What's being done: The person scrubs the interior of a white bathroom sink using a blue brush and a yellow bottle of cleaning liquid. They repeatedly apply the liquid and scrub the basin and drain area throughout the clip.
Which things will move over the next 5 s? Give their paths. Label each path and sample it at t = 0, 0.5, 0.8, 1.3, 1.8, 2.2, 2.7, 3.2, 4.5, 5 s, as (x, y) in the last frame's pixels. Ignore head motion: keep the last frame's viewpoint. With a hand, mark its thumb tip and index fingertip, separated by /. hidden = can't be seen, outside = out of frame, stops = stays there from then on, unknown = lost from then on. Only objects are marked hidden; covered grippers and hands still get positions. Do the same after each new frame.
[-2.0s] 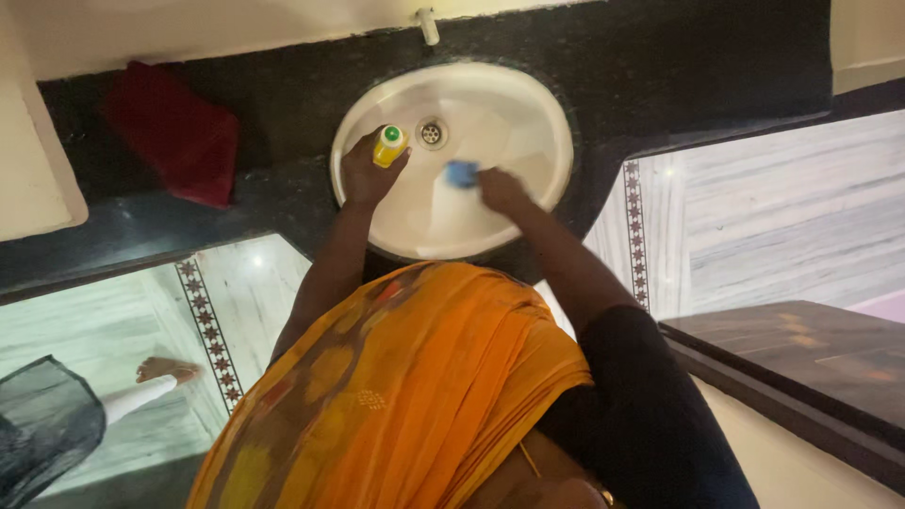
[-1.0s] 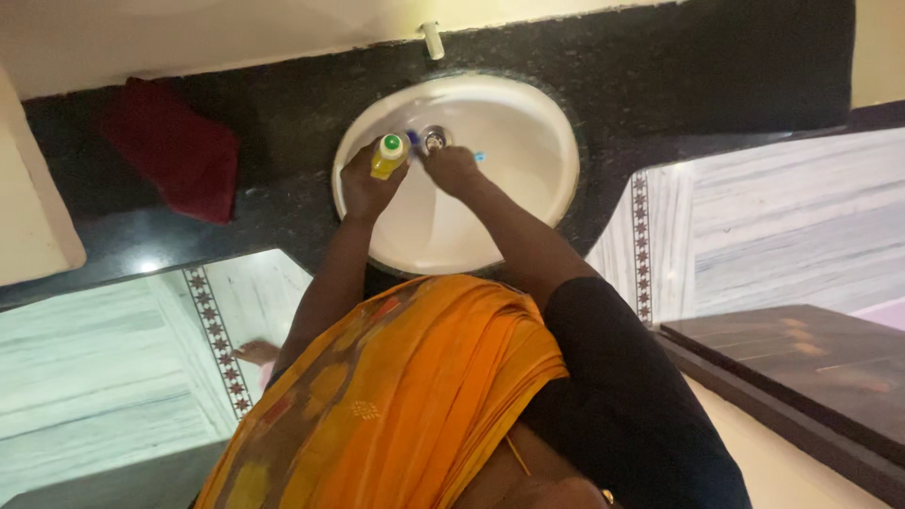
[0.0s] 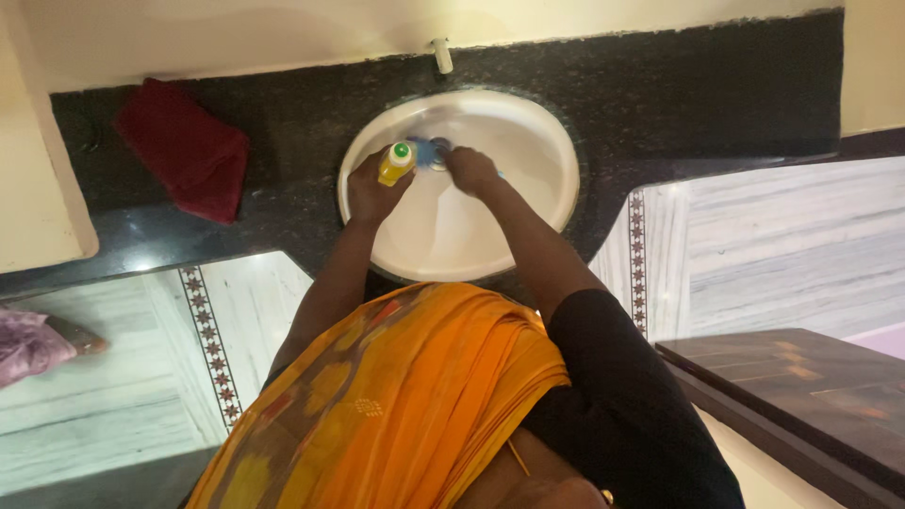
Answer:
blue scrub brush: (438, 157) (485, 168) (416, 224) (489, 219) (532, 176) (421, 145) (478, 216) (459, 146) (519, 193) (431, 115)
yellow cleaning liquid bottle: (396, 164) (396, 161) (395, 163) (396, 163) (396, 164) (396, 164) (377, 155) stops
left hand: (415, 172)/(395, 146) (414, 169)/(393, 144) (414, 171)/(394, 147) (414, 170)/(395, 145) (416, 170)/(394, 145) (413, 171)/(394, 148) (400, 161)/(377, 142) (389, 162)/(367, 139) stops
right hand: (455, 164)/(445, 157) (493, 174)/(483, 168) (436, 225)/(424, 219) (502, 222)/(494, 216) (532, 183)/(526, 179) (438, 162)/(430, 152) (483, 223)/(481, 219) (457, 167)/(459, 148) (521, 205)/(505, 200) (455, 137)/(438, 121)

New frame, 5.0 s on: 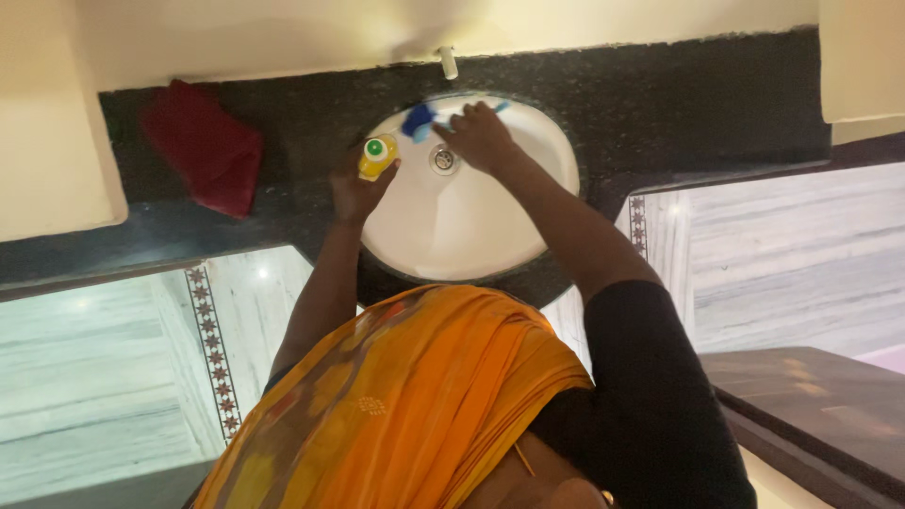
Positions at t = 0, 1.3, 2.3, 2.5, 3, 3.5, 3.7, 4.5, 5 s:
blue scrub brush: (434, 120) (396, 217) (509, 219) (504, 146) (466, 239) (429, 165) (418, 229) (455, 183) (460, 169)
left hand: (397, 162)/(377, 140) (383, 159)/(356, 143) (393, 161)/(368, 142) stops
right hand: (456, 141)/(441, 126) (420, 223)/(400, 210) (521, 211)/(503, 215) (503, 166)/(494, 163) (483, 230)/(463, 232) (445, 177)/(438, 172) (440, 225)/(423, 224) (464, 191)/(451, 182) (473, 175)/(458, 165)

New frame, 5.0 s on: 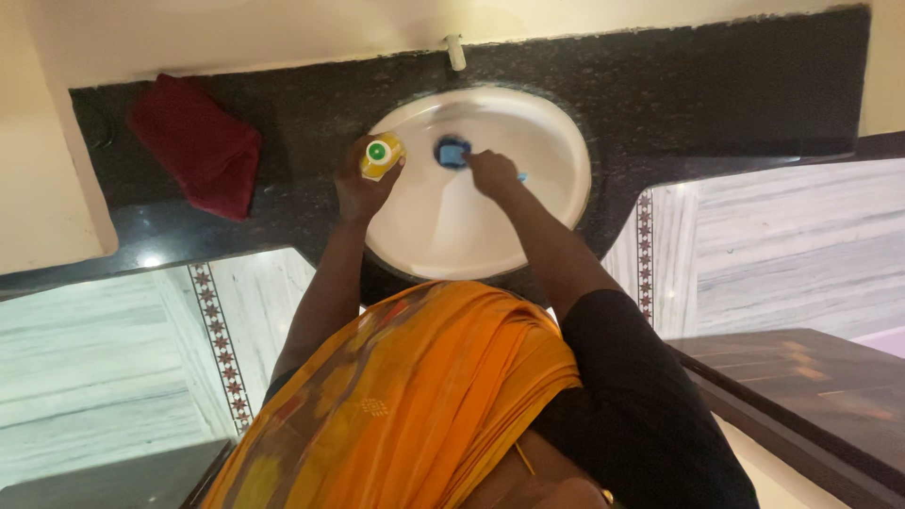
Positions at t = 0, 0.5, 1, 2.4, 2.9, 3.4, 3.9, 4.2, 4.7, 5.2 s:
blue scrub brush: (467, 160) (491, 169) (433, 143) (510, 121) (392, 213) (452, 139) (486, 199) (438, 149) (504, 213) (445, 210)
yellow cleaning liquid bottle: (380, 157) (381, 155) (381, 156) (354, 150) (363, 153) (357, 157) (356, 160) (355, 161) (361, 169) (400, 187)
left hand: (401, 160)/(377, 138) (401, 160)/(375, 137) (401, 160)/(376, 138) (382, 152)/(343, 129) (386, 157)/(349, 132) (381, 162)/(346, 135) (378, 164)/(346, 142) (378, 166)/(345, 143) (385, 176)/(356, 153) (417, 196)/(401, 165)
right hand: (480, 166)/(465, 155) (515, 185)/(502, 153) (460, 162)/(449, 150) (513, 150)/(517, 122) (417, 224)/(397, 201) (451, 172)/(459, 146) (504, 209)/(480, 195) (449, 164)/(439, 138) (524, 216)/(504, 208) (474, 216)/(448, 205)

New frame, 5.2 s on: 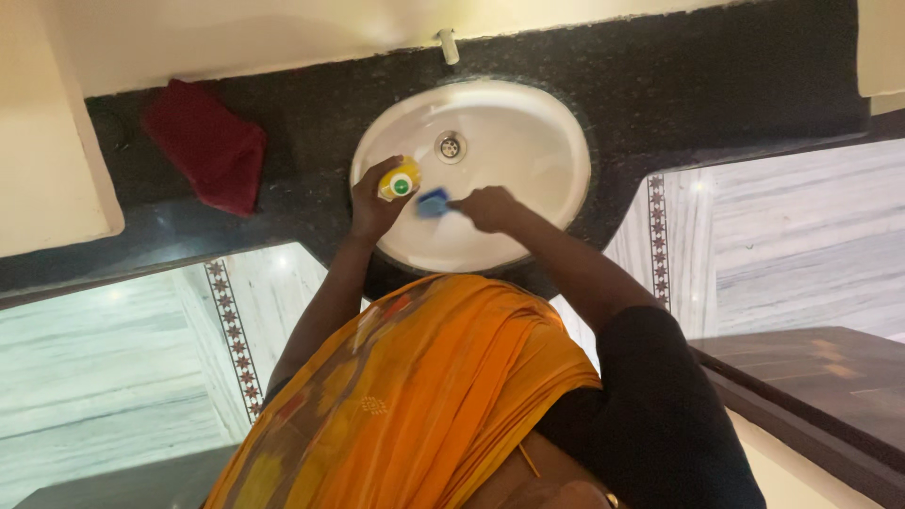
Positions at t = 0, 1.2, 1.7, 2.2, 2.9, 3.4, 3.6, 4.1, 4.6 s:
blue scrub brush: (447, 205) (474, 159) (493, 230) (473, 235) (455, 255) (502, 261) (581, 230) (561, 110) (417, 116)
yellow cleaning liquid bottle: (399, 181) (396, 177) (397, 178) (392, 183) (369, 179) (367, 176) (369, 178) stops
left hand: (416, 189)/(398, 159) (414, 184)/(393, 160) (415, 184)/(394, 160) (407, 190)/(386, 165) (388, 181)/(361, 161) (384, 183)/(356, 165) (387, 183)/(360, 162) stops
right hand: (475, 210)/(449, 200) (481, 170)/(485, 173) (515, 229)/(498, 223) (490, 234)/(475, 228) (481, 251)/(462, 244) (523, 258)/(509, 252) (602, 227)/(593, 226) (578, 138)/(568, 115) (447, 143)/(428, 118)

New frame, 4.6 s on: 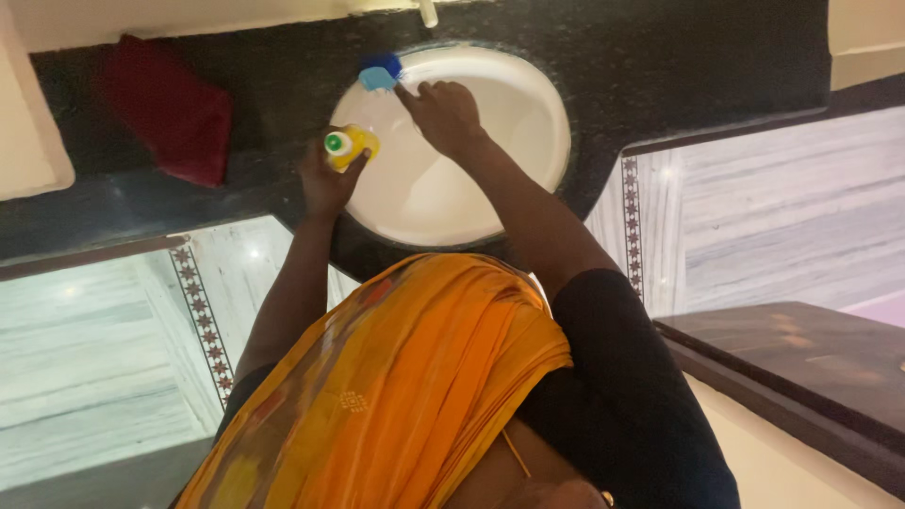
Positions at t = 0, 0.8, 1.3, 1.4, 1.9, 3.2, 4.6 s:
blue scrub brush: (392, 82) (459, 186) (491, 115) (511, 137) (416, 190) (399, 147) (418, 156)
yellow cleaning liquid bottle: (348, 147) (381, 130) (373, 127) (373, 126) (375, 126) (366, 129) (320, 106)
left hand: (366, 153)/(337, 130) (398, 138)/(374, 112) (390, 133)/(361, 109) (391, 134)/(363, 110) (393, 134)/(365, 110) (383, 134)/(355, 109) (341, 111)/(301, 86)
right hand: (423, 111)/(404, 84) (475, 196)/(462, 187) (494, 131)/(495, 132) (515, 154)/(514, 157) (447, 197)/(423, 187) (419, 156)/(400, 142) (446, 170)/(428, 156)

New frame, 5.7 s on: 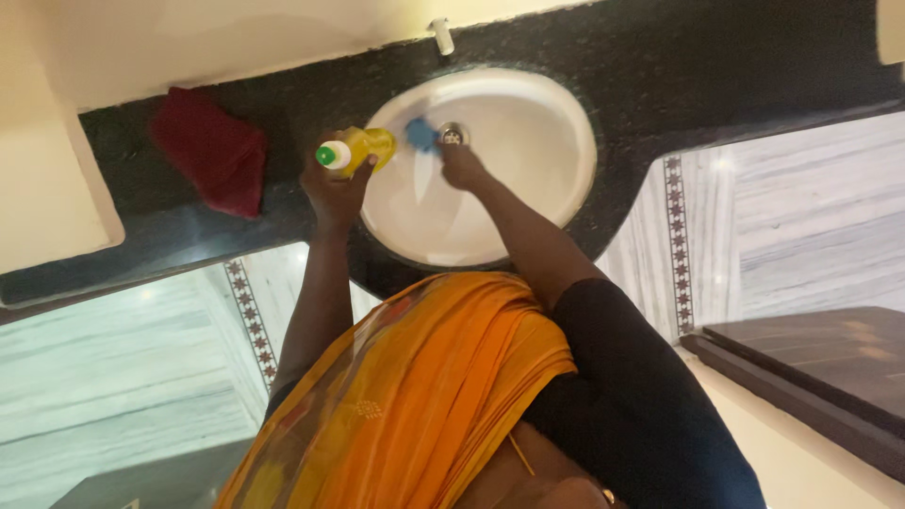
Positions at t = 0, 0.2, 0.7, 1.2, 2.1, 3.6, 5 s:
blue scrub brush: (430, 141) (416, 194) (423, 198) (449, 171) (410, 141) (437, 186) (391, 201)
yellow cleaning liquid bottle: (355, 151) (332, 153) (350, 151) (455, 212) (496, 190) (532, 172) (530, 175)
left hand: (370, 158)/(337, 136) (351, 157)/(314, 140) (371, 158)/(339, 138) (462, 230)/(451, 196) (404, 159)/(401, 146) (428, 182)/(426, 183) (393, 205)/(388, 205)
right hand: (454, 164)/(441, 145) (439, 186)/(418, 177) (447, 196)/(424, 187) (446, 240)/(455, 199) (482, 210)/(488, 185) (515, 184)/(529, 162) (513, 186)/(526, 168)

